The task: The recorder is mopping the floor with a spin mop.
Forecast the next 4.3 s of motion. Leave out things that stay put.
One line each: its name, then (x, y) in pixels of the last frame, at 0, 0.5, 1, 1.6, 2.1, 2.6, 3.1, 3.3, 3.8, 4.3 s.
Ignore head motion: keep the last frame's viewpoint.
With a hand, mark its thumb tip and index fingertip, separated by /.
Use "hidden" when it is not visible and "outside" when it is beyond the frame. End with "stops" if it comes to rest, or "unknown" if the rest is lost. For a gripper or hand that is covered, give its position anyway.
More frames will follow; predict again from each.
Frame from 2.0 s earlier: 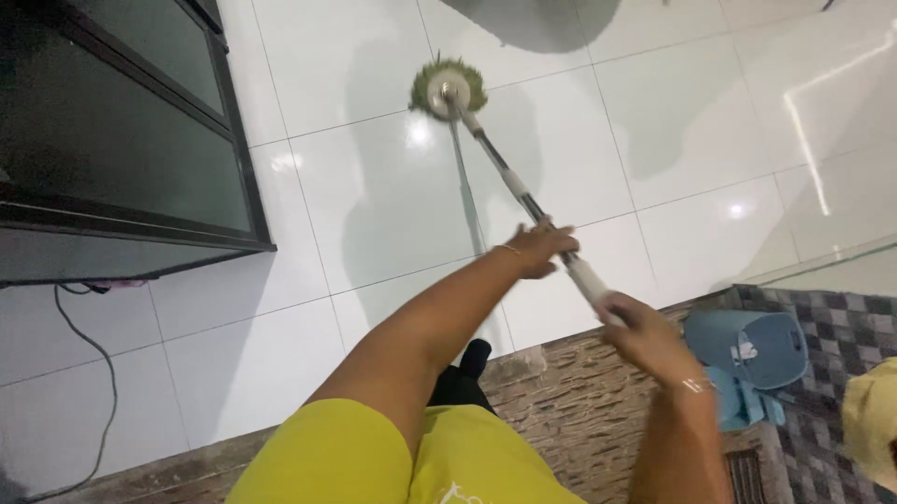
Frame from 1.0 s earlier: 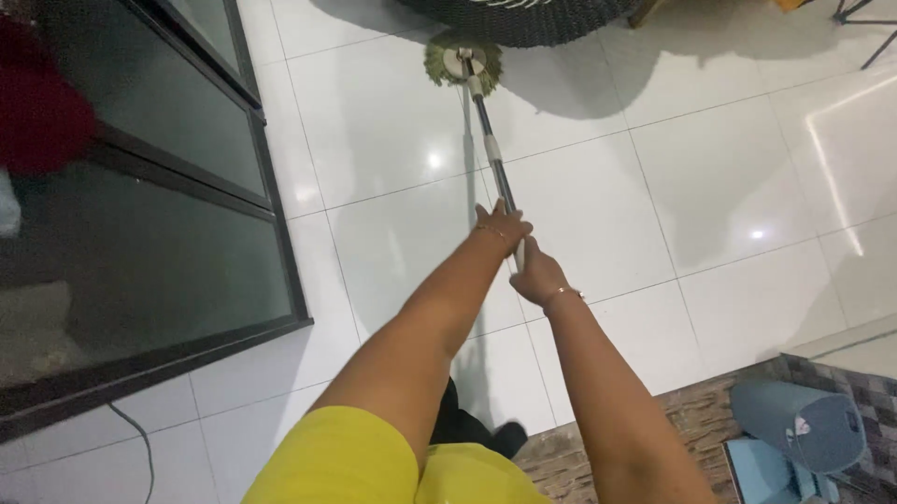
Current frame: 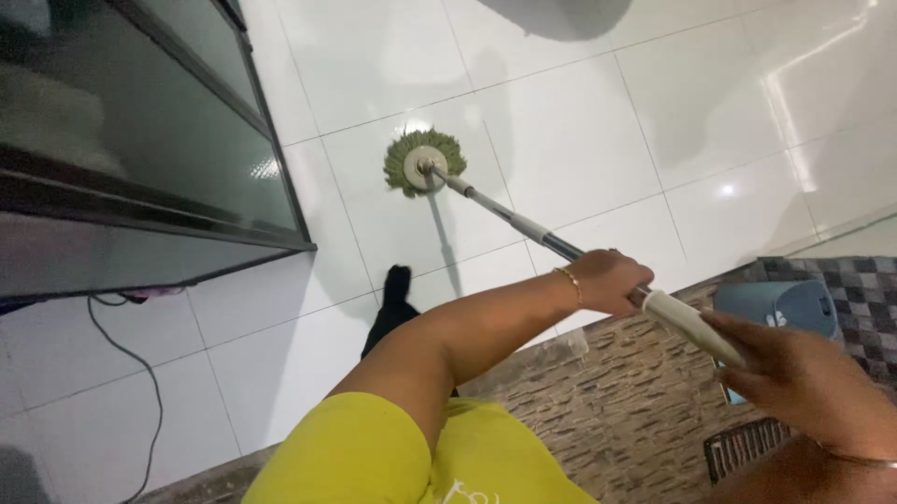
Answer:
spin mop with green head: (523, 224) (395, 117) (329, 101) (465, 323) (426, 267) (382, 140) (497, 152) (563, 183) (646, 296) (667, 444)
left hand: (637, 305)/(628, 294) (470, 195)/(472, 184) (377, 186)/(397, 179) (528, 376)/(527, 368) (463, 317)/(464, 303) (396, 211)/(402, 195) (479, 217)/(492, 205) (516, 257)/(544, 246) (559, 364)/(599, 366) outside
right hand: (722, 376)/(707, 311) (496, 230)/(490, 189) (408, 232)/(402, 191) outside/(655, 451) (521, 434)/(532, 401) (398, 257)/(415, 234) (481, 270)/(495, 260) (519, 290)/(535, 286) (588, 388)/(602, 369) outside

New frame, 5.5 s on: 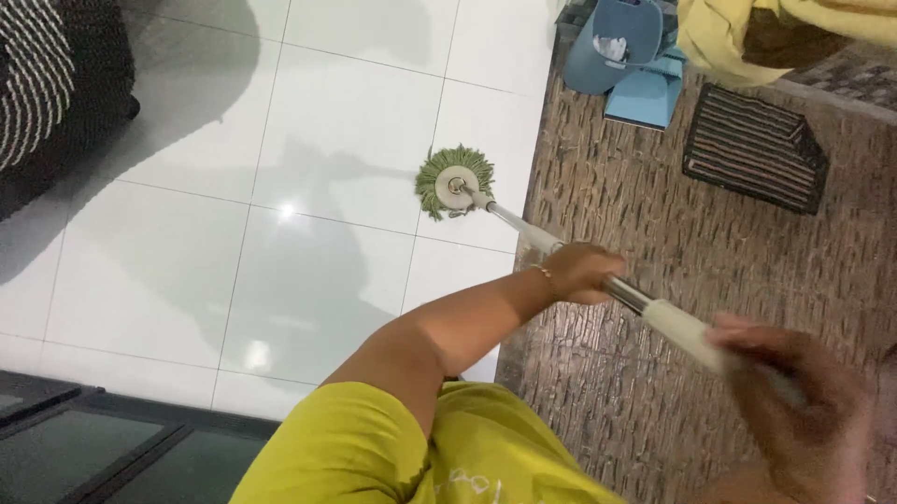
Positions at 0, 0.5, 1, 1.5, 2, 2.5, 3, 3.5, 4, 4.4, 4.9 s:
spin mop with green head: (538, 238) (494, 183) (523, 252) (573, 362) (577, 149) (572, 169) (584, 199) (543, 89) (502, 73) (537, 181) (543, 239)
left hand: (619, 288)/(606, 286) (540, 239)/(543, 225) (554, 328)/(571, 293) (598, 394)/(615, 390) (541, 263)/(558, 214) (575, 275)/(611, 248) (642, 270)/(636, 269) (481, 216)/(482, 191) (439, 235)/(432, 208) (563, 250)/(595, 205) (597, 288)/(589, 288)
right hand: (726, 363)/(725, 347) (553, 291)/(551, 274) (607, 404)/(602, 375) outside (594, 229)/(604, 208) (620, 319)/(638, 283) (707, 326)/(713, 299) (561, 206)/(582, 153) (524, 195)/(534, 163) (669, 318)/(659, 262) (699, 395)/(699, 349)

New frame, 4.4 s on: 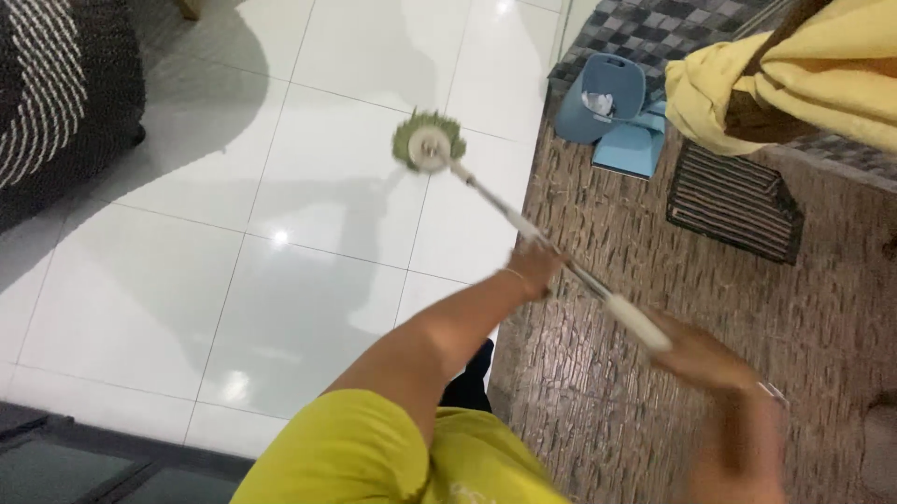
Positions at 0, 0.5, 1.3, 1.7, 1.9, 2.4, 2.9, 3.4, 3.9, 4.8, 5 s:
spin mop with green head: (521, 224) (527, 279) (510, 254) (521, 270) (485, 238) (430, 162) (350, 237) (421, 283) (627, 336) (417, 264) (417, 249)
left hand: (546, 291)/(577, 249) (579, 329)/(571, 329) (573, 293)/(564, 308) (563, 322)/(567, 323) (517, 294)/(531, 282) (414, 284)/(424, 261) (397, 304)/(408, 265) (484, 305)/(489, 285) (691, 376)/(690, 367) (471, 322)/(472, 304) (469, 310)/(471, 291)
right hand: (644, 362)/(635, 306) (674, 440)/(674, 393) (618, 406)/(620, 354) unknown

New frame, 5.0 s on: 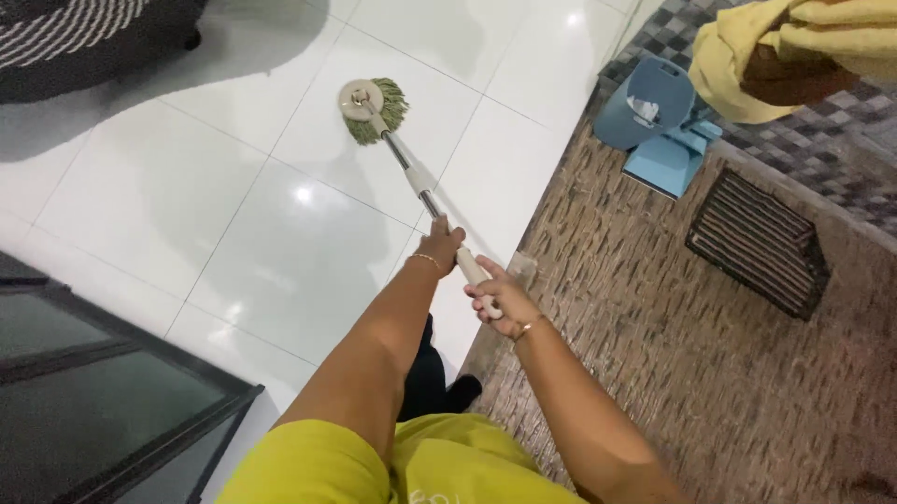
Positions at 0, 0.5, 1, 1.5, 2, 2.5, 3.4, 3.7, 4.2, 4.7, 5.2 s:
spin mop with green head: (418, 178) (530, 213) (551, 226) (458, 308) (328, 350) (277, 401) (550, 346) (541, 363) (413, 439) (418, 465) (560, 333)
left hand: (456, 256)/(462, 239) (557, 299)/(570, 287) (556, 318)/(561, 316) (503, 401)/(504, 394) (411, 399)/(409, 391) (359, 427)/(357, 416) (614, 368)/(613, 359) (601, 385)/(596, 381) (470, 428)/(466, 421) (470, 421)/(456, 429) (590, 318)/(590, 317)
right hand: (475, 292)/(480, 261) (573, 348)/(577, 320) (543, 371)/(564, 326) (529, 482)/(526, 407) (429, 473)/(411, 412) (395, 501)/(384, 441) (710, 463)/(695, 416) (682, 481)/(667, 428) outside/(527, 477) outside/(542, 499) (712, 391)/(732, 385)

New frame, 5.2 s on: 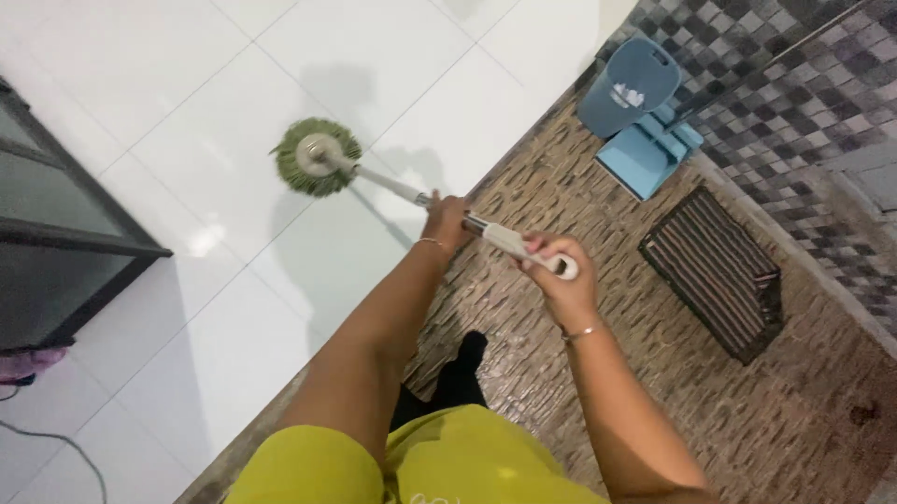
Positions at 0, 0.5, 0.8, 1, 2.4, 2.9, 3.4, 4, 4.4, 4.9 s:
spin mop with green head: (406, 192) (553, 137) (569, 154) (552, 168) (429, 331) (510, 283) (445, 277) (180, 415) (158, 455) (343, 396)
left hand: (466, 220)/(466, 217) (569, 199)/(578, 186) (601, 208)/(600, 207) (596, 228)/(597, 216) (533, 337)/(531, 329) (576, 286)/(564, 292) (544, 294)/(555, 293) (288, 364)/(289, 363) (257, 400)/(250, 393) (428, 345)/(423, 337)
right hand: (523, 266)/(540, 258) (613, 252)/(637, 250) (641, 268)/(655, 264) (646, 273)/(658, 268) (624, 459)/(634, 471) (594, 409)/(611, 426) unknown

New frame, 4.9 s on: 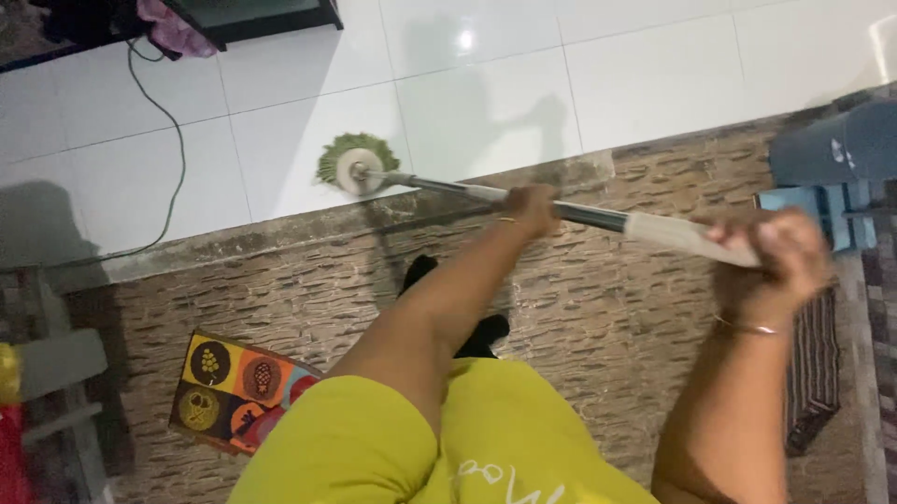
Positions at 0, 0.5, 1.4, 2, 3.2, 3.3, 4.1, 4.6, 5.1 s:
spin mop with green head: (484, 193) (677, 215) (706, 258) (496, 218) (791, 140) (812, 124) (804, 207) (793, 193) (800, 202)
left hand: (557, 216)/(554, 208) (722, 270)/(719, 263) (759, 318)/(791, 305) (542, 236)/(545, 227) (798, 204)/(808, 195) (791, 202)/(783, 198) (746, 292)/(754, 286) (699, 263)/(714, 262) (735, 313)/(740, 297)
right hand: (771, 231)/(763, 255) outside outside (728, 285)/(731, 278) outside outside outside (711, 278)/(723, 279) (797, 319)/(821, 319)

